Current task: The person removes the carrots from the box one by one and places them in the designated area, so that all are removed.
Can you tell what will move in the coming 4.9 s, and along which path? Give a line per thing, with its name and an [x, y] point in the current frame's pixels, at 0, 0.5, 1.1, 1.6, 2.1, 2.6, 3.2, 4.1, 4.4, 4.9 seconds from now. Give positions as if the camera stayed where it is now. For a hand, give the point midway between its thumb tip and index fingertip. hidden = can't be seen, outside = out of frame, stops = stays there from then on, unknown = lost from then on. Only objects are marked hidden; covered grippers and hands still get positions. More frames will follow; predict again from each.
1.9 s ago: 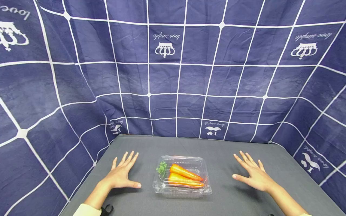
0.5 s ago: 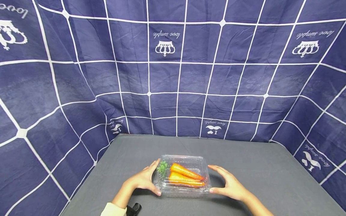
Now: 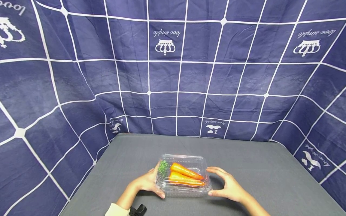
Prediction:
clear plastic clamshell box: [183, 175] [183, 175] [183, 174] [184, 174] [184, 170] [184, 166] [184, 165] [184, 169] stops
right hand: [207, 184] [207, 184] [208, 180] [209, 164] [208, 152] [205, 147] [203, 154] [203, 158] [203, 158] [189, 161]

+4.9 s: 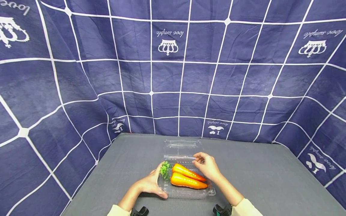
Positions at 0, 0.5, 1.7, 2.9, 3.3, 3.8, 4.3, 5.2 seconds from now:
orange carrot with green top: [187, 172] [186, 172] [188, 158] [218, 162] [222, 167] [222, 171] [220, 173] [220, 174]
right hand: [192, 162] [182, 173] [186, 160] [218, 160] [222, 165] [222, 170] [220, 173] [223, 171]

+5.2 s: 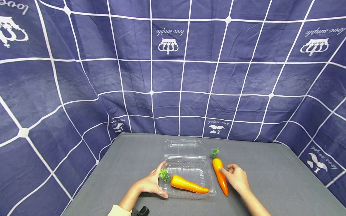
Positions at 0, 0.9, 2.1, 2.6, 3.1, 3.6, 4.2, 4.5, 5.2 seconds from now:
orange carrot with green top: [187, 185] [187, 185] [187, 185] [187, 184] [186, 183] [187, 176] [193, 168] [198, 166] [217, 165]
right hand: [223, 171] [202, 163] [179, 180] [178, 186] [178, 185] [180, 174] [191, 162] [197, 159] [218, 158]

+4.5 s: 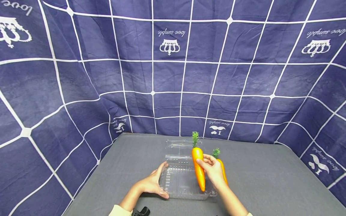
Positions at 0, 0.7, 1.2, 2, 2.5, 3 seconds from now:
orange carrot with green top: [199, 166] [218, 165] [232, 169] [247, 174] stops
right hand: [198, 160] [219, 159] [234, 163] [248, 169] stops

